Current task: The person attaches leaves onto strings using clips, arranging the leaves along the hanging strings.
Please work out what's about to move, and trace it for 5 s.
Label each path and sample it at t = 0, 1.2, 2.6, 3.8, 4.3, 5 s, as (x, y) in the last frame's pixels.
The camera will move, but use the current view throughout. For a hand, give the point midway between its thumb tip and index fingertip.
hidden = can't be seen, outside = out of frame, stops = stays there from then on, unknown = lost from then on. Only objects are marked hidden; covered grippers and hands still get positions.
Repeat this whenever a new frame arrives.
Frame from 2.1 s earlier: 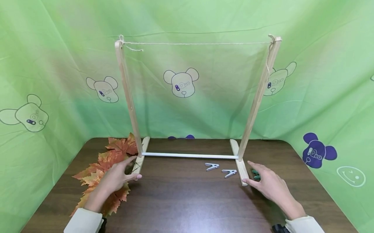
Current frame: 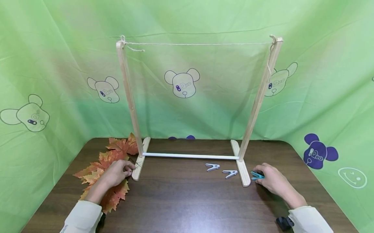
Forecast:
orange maple leaf: (108, 189) (108, 188) (112, 175) (125, 157) (133, 139) (143, 121)
turquoise clothespin: (258, 176) (257, 170) (250, 156) (245, 138) (245, 129) (243, 122)
left hand: (143, 171) (143, 170) (149, 151) (155, 123) (154, 108) (156, 91)
right hand: (264, 176) (262, 170) (253, 153) (248, 137) (250, 127) (248, 121)

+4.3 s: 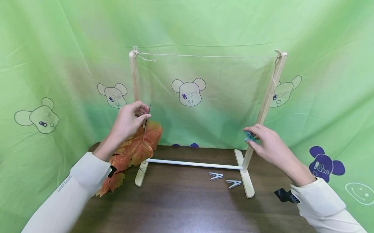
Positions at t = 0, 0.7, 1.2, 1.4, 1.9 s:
orange maple leaf: (139, 144) (150, 126) (152, 116) (152, 114) (153, 113)
turquoise clothespin: (250, 137) (248, 130) (243, 127) (241, 125) (233, 119)
left hand: (160, 114) (164, 97) (164, 87) (164, 84) (164, 82)
right hand: (255, 136) (252, 129) (248, 126) (245, 124) (238, 118)

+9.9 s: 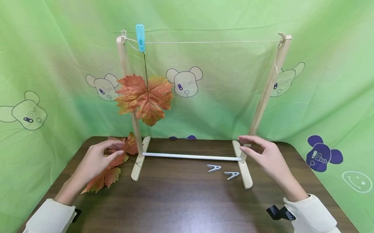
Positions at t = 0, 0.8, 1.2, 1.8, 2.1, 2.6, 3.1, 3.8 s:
left hand: (134, 148) (134, 157) (135, 156) (137, 158) (138, 161) (138, 162) (139, 163) (137, 166)
right hand: (249, 142) (253, 149) (247, 152) (242, 161) (241, 165) (241, 170) (240, 172) (238, 175)

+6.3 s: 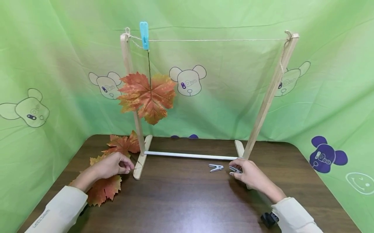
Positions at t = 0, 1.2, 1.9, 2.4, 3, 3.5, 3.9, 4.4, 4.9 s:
orange maple leaf: (102, 181) (128, 171) (150, 162) (168, 154) (186, 140) (195, 129) (197, 121) (200, 113) (200, 107)
pale lavender clothespin: (235, 171) (232, 157) (227, 152) (225, 137) (223, 125) (223, 113) (226, 101) (229, 84) (223, 68)
left hand: (142, 171) (170, 156) (189, 140) (201, 128) (211, 110) (214, 96) (215, 86) (217, 77) (217, 72)
right hand: (239, 171) (236, 158) (232, 152) (232, 137) (230, 125) (231, 110) (235, 97) (237, 80) (232, 63)

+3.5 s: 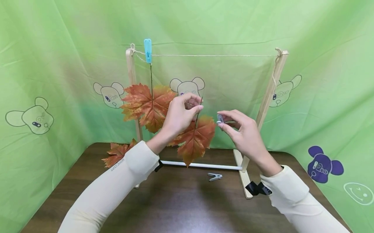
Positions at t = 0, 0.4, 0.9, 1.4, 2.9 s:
orange maple leaf: (194, 136) (196, 128) (199, 120) (198, 115) (199, 111)
pale lavender clothespin: (220, 121) (223, 110) (226, 94) (219, 79) (207, 45)
left hand: (212, 105) (212, 96) (214, 87) (215, 82) (214, 78)
right hand: (228, 118) (232, 106) (233, 91) (228, 75) (217, 38)

